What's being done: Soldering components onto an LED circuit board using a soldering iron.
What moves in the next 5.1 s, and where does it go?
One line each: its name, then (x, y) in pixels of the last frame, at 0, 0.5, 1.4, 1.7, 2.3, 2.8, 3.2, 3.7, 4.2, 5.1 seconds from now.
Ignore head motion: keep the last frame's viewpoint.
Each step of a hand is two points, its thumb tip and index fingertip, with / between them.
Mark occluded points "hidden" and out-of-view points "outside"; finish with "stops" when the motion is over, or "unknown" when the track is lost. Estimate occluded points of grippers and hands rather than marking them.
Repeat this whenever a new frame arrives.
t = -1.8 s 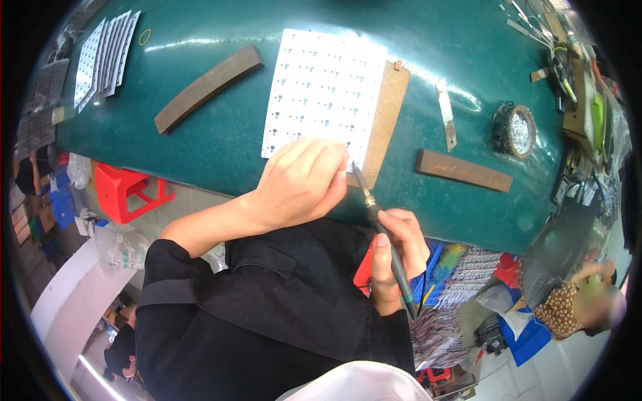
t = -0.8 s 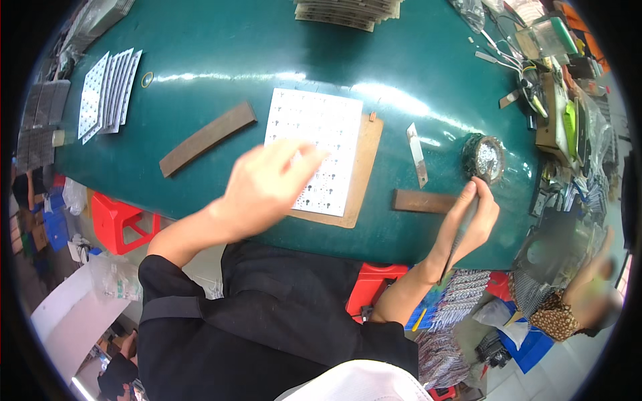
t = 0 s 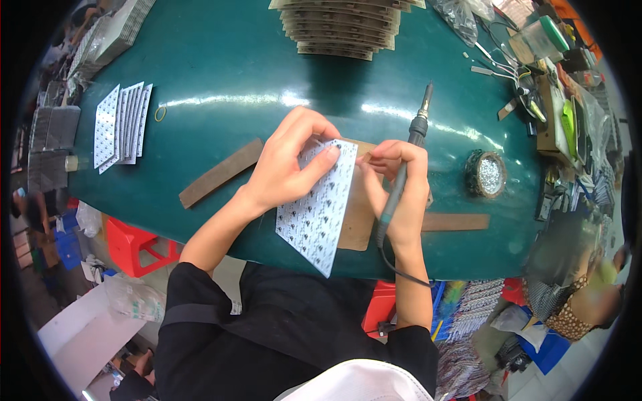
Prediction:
white LED circuit board panel: (319, 204) (290, 216) (290, 222) (291, 223) (330, 202) stops
soldering iron: (412, 148) (386, 166) (373, 165) (375, 167) (414, 176) (390, 157) (396, 176) (398, 179) (394, 217) (448, 229)
small orange switch component: (360, 160) (319, 174) (312, 178) (314, 180) hidden hidden hidden hidden hidden hidden
left hand: (333, 155)/(328, 139) (297, 170)/(309, 147) (296, 175)/(307, 150) (297, 174)/(308, 152) (356, 161)/(357, 147) (360, 162)/(363, 153) (354, 160)/(357, 147) (354, 165)/(355, 155) (353, 166)/(352, 160) (351, 176)/(359, 165)
right hand: (365, 166)/(384, 153) (319, 185)/(341, 170) (312, 192)/(325, 185) (314, 191)/(329, 188) (377, 170)/(392, 160) (370, 169)/(373, 147) (370, 191)/(376, 178) (371, 192)/(377, 180) (392, 223)/(398, 202) (443, 229)/(454, 213)

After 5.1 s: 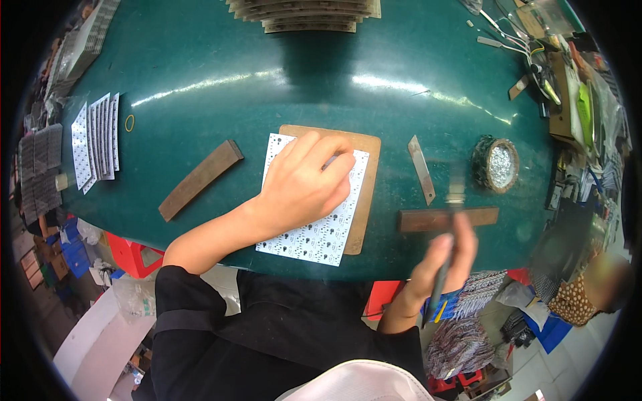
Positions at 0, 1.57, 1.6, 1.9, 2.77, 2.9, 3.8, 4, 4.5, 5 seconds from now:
soldering iron: (451, 233) (371, 221) (371, 221) (371, 220) (365, 228) (368, 225) (440, 217) (397, 218) (371, 221) (408, 222)
thin solder wire: hidden (250, 194) (250, 194) (249, 195) (250, 197) (251, 197) (297, 148) (309, 136) (327, 156) (254, 224)
left hand: (338, 172)/(347, 161) (307, 169)/(327, 152) (307, 169)/(328, 152) (307, 169)/(329, 154) (311, 169)/(332, 156) (312, 171)/(332, 157) (320, 153)/(339, 128) (309, 144)/(305, 132) (319, 161)/(316, 155) (315, 154)/(313, 148)
right hand: (447, 232)/(459, 213) (379, 247)/(387, 208) (377, 245)/(384, 209) (374, 243)/(382, 207) (367, 244)/(372, 218) (368, 244)/(373, 218) (420, 241)/(454, 209) (393, 227)/(401, 204) (365, 220)/(372, 203) (402, 227)/(413, 209)

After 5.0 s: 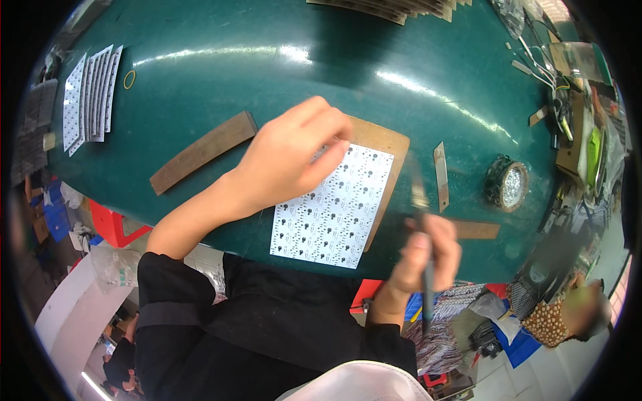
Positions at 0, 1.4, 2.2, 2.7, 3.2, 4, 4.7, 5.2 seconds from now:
white LED circuit board panel: (329, 206) (285, 210) (277, 244) (281, 243) (285, 249) (311, 195) (311, 197) (307, 198)
soldering iron: (423, 229) (426, 266) (423, 264) (421, 264) (431, 264) (399, 228) (410, 236) (406, 248)
thin solder wire: (263, 212) hidden (176, 265) (187, 274) (204, 232) (232, 178) (231, 179) (227, 178)
left hand: (341, 143)/(342, 136) (212, 169)/(210, 165) (206, 273)/(200, 220) (206, 280)/(218, 244) (238, 259)/(246, 225) (330, 166)/(346, 150) (329, 167)/(345, 150) (322, 174)/(340, 147)
right hand: (417, 232)/(431, 216) (365, 240)/(387, 264) (364, 241)/(391, 259) (361, 240)/(391, 258) (370, 260)/(404, 267) (395, 235)/(404, 213) (402, 241)/(410, 219) (401, 258)/(412, 236)

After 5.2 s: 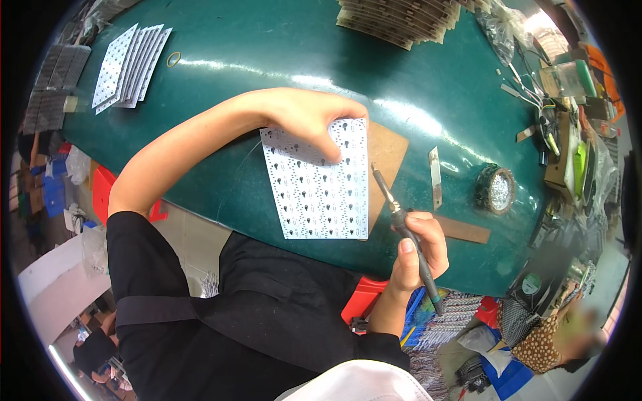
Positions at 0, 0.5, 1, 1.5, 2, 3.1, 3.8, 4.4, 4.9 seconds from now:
white LED circuit board panel: (319, 180) (320, 180) (320, 180) (335, 202) (313, 198) (323, 194) (328, 190) (321, 194) (328, 188)
soldering iron: (404, 229) (394, 221) (402, 231) (421, 245) (422, 233) (437, 234) (440, 234) (423, 243) (383, 222)
thin solder wire: (252, 152) (251, 156) (251, 157) (230, 183) (201, 224) hidden hidden hidden (261, 169)
left hand: (335, 159)/(352, 142) (338, 161)/(355, 142) (339, 162)/(358, 142) (308, 192)/(336, 160) (264, 210)/(262, 200) (193, 206)/(195, 169) (191, 130)/(223, 126) (282, 167)/(301, 141) (327, 161)/(338, 147)
right hand: (400, 238)/(410, 218) (391, 230)/(399, 207) (396, 240)/(405, 220) (383, 254)/(403, 233) (389, 230)/(399, 214) (405, 224)/(417, 222) (411, 223)/(423, 224) (392, 248)/(412, 231) (381, 229)/(389, 203)

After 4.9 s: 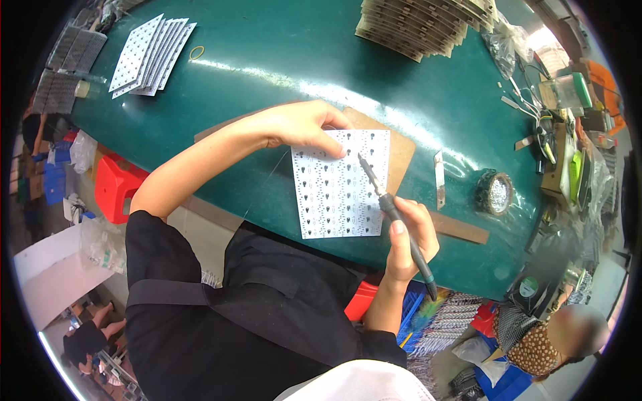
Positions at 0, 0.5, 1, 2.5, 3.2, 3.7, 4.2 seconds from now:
white LED circuit board panel: (341, 184) (341, 184) (340, 184) (342, 187) (341, 181) (336, 182) (328, 182)
soldering iron: (393, 216) (396, 209) (393, 210) (435, 214) (435, 218) stops
thin solder wire: (279, 162) (277, 164) (277, 163) (244, 160) hidden hidden hidden
left hand: (342, 158)/(352, 147) (342, 159)/(352, 149) (340, 156)/(352, 149) (278, 168)/(292, 132) (274, 146)/(282, 129) (273, 145)/(278, 126) (267, 150)/(270, 125)
right hand: (391, 221)/(398, 198) (392, 214)/(398, 193) (389, 218)/(395, 196) (406, 205)/(415, 193) (401, 210)/(415, 201) (396, 212)/(413, 203) (393, 213)/(410, 207)

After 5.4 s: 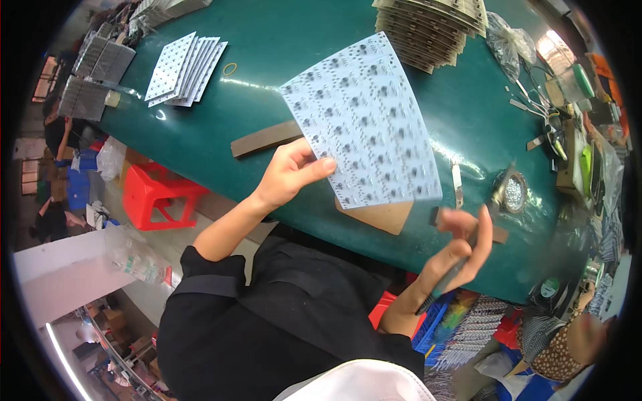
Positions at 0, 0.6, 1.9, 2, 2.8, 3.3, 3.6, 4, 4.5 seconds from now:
white LED circuit board panel: (365, 125) (384, 144) (412, 180) (408, 191) (387, 200) (389, 202) (388, 205) stops
soldering iron: (471, 239) (395, 241) (493, 239) (471, 228) (467, 230) (467, 233) stops
left hand: (329, 165)/(341, 150) (351, 171)/(363, 162) (347, 176)/(361, 160) (360, 198)/(380, 183) (317, 182)/(326, 157) (337, 180)/(346, 165) (336, 181)/(344, 168) (337, 183)/(345, 169) (337, 182)/(350, 162)
right hand: (463, 250)/(481, 206) (398, 248)/(402, 227) (436, 246)/(480, 225) (421, 220)/(453, 215) (433, 223)/(452, 222) (438, 230)/(453, 226) (437, 237)/(453, 231) stops

